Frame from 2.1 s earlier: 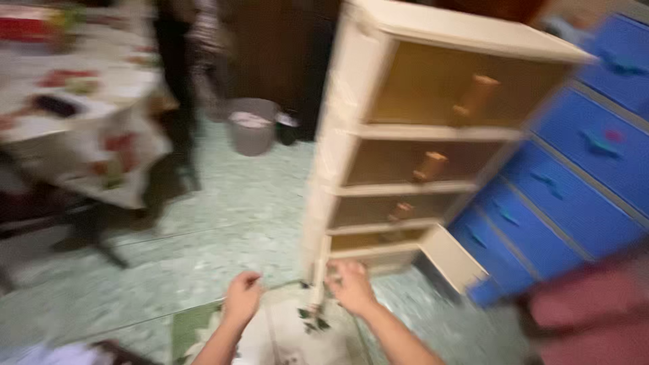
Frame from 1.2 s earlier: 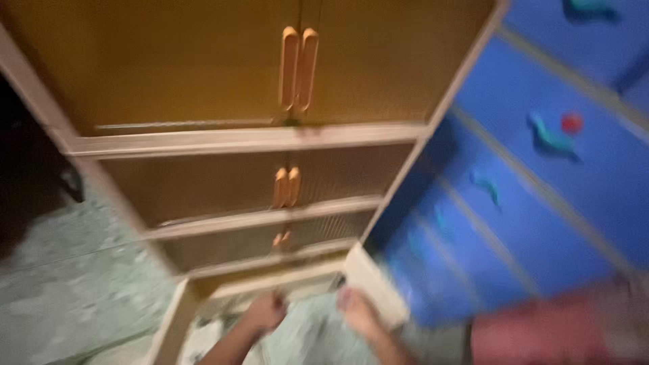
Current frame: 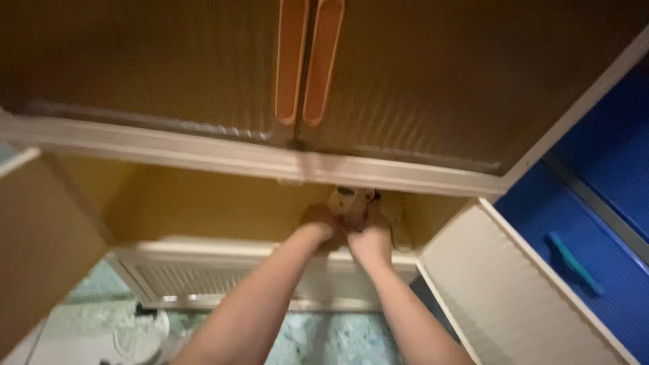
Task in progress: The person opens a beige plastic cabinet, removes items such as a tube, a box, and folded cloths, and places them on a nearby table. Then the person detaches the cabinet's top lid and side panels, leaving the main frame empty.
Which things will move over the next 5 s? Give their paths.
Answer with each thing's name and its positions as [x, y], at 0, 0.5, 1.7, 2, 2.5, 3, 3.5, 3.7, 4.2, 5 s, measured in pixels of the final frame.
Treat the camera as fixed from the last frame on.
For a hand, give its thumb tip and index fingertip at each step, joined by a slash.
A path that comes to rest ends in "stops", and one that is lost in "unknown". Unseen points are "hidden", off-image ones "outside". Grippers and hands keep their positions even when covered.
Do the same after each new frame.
white Cetaphil tube with blue cap: [343, 200] [329, 230] [296, 238] [283, 236] [278, 236] [285, 243] [290, 241] [292, 240] [282, 242] [84, 294]
pink panda Baby Acne box: [369, 198] [369, 198] [369, 198] [339, 227] [323, 219] [309, 222] [320, 223] [315, 225] [301, 228] hidden
small clear bottle: hidden [344, 234] [316, 245] [299, 233] [296, 235] [307, 242] [315, 246] [317, 246] [311, 245] [169, 335]
small white jar: hidden hidden [329, 239] [314, 233] [311, 229] [321, 251] [329, 247] [328, 255] [308, 262] hidden
left hand: [346, 219]/[332, 214] [329, 211]/[346, 218] [297, 220]/[314, 223] [289, 217]/[305, 217] [281, 218]/[300, 219] [292, 224]/[313, 227] [298, 222]/[315, 231] [301, 224]/[315, 230] [295, 236]/[310, 241] [97, 327]/[182, 309]
right hand: [351, 229]/[360, 217] [354, 232]/[354, 234] [336, 252]/[361, 262] [343, 216]/[356, 207] [343, 234]/[355, 222] [347, 246]/[354, 217] [357, 243]/[370, 216] [354, 242]/[364, 218] [340, 242]/[349, 228] [282, 354]/[281, 270]

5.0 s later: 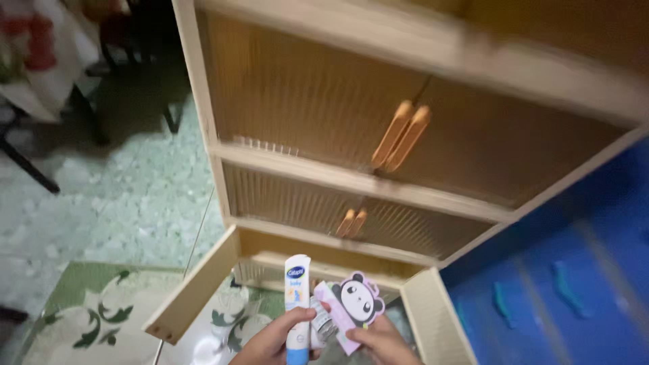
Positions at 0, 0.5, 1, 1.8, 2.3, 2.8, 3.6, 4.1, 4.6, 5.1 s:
white Cetaphil tube with blue cap: [297, 304] [298, 291] outside hidden hidden hidden hidden hidden hidden hidden
pink panda Baby Acne box: [349, 307] [409, 329] outside hidden hidden hidden hidden hidden hidden hidden
small clear bottle: [322, 323] [341, 314] outside hidden hidden hidden hidden hidden hidden hidden
left hand: [306, 318]/[322, 313] [318, 304]/[347, 295] outside unknown
right hand: [353, 336]/[351, 298] [395, 359]/[384, 320] outside unknown

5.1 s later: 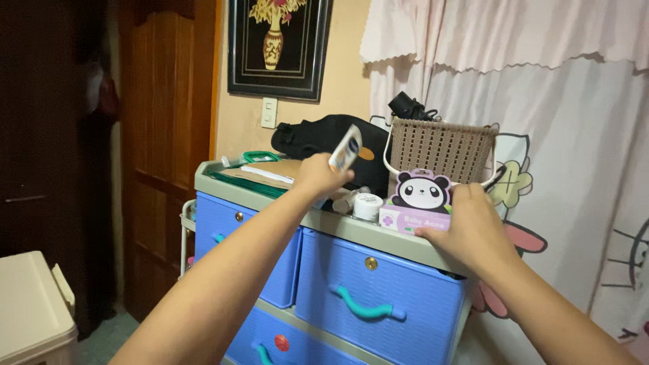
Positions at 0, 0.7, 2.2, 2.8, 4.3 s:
left hand: [353, 175]/[337, 167] [365, 166]/[334, 161] outside outside outside
right hand: [417, 233]/[453, 193] [414, 227]/[445, 195] outside outside outside

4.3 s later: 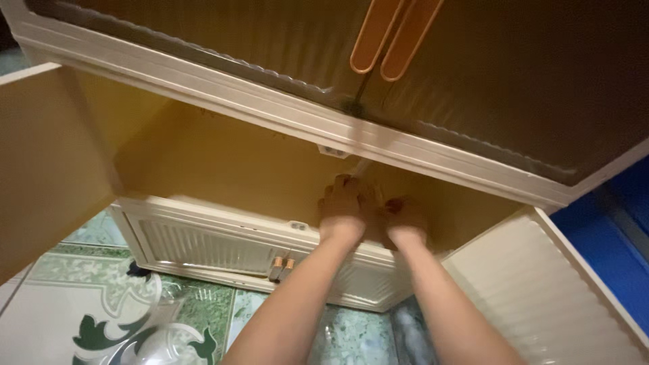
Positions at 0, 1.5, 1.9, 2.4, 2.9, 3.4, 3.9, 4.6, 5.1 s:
white folded paper: hidden [378, 187] [383, 283] hidden hidden hidden hidden hidden hidden
small yellow packet: [376, 193] [355, 189] [357, 304] hidden hidden hidden hidden hidden hidden
white baby hairbrush: hidden [396, 197] [421, 314] outside hidden hidden hidden hidden hidden
left hand: [365, 196]/[359, 185] [354, 184]/[347, 181] [356, 300]/[348, 310] unknown
right hand: [382, 210]/[391, 207] [391, 217]/[402, 208] [418, 359]/[439, 332] unknown

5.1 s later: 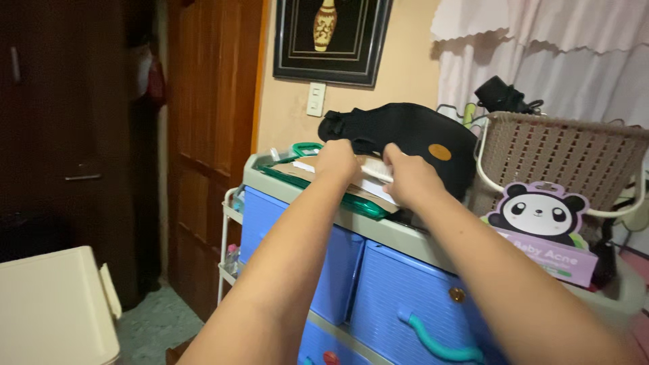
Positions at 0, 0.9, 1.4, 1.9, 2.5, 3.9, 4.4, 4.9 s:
white baby hairbrush: [377, 170] [372, 186] [392, 193] hidden hidden hidden hidden hidden
left hand: [358, 168]/[346, 160] [351, 167]/[341, 161] [368, 174]/[361, 152] outside/[203, 336] outside outside outside outside
right hand: [384, 193]/[392, 170] [377, 201]/[388, 180] [394, 201]/[408, 178] outside/[248, 350] outside outside outside outside

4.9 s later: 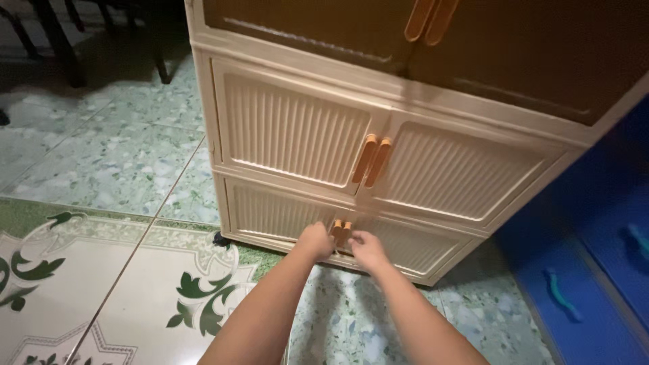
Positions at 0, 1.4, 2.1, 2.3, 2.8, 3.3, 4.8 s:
beige ribbed cabinet door: [276, 213] [271, 209] [278, 211] [278, 209] [281, 207] [282, 215] [195, 241]
beige ribbed cabinet door: [411, 248] [414, 242] [421, 245] [416, 242] [407, 251] [421, 266] [498, 272]
left hand: [331, 239]/[321, 232] [335, 228]/[329, 228] [342, 202]/[333, 226] [340, 200]/[331, 225] [338, 201]/[330, 223] [337, 215]/[335, 237] [289, 224]/[281, 221]
right hand: [348, 239]/[350, 233] [354, 213]/[345, 228] [362, 210]/[348, 232] [360, 213]/[348, 235] [363, 227]/[352, 250] [389, 273]/[376, 297] [373, 240]/[374, 232]

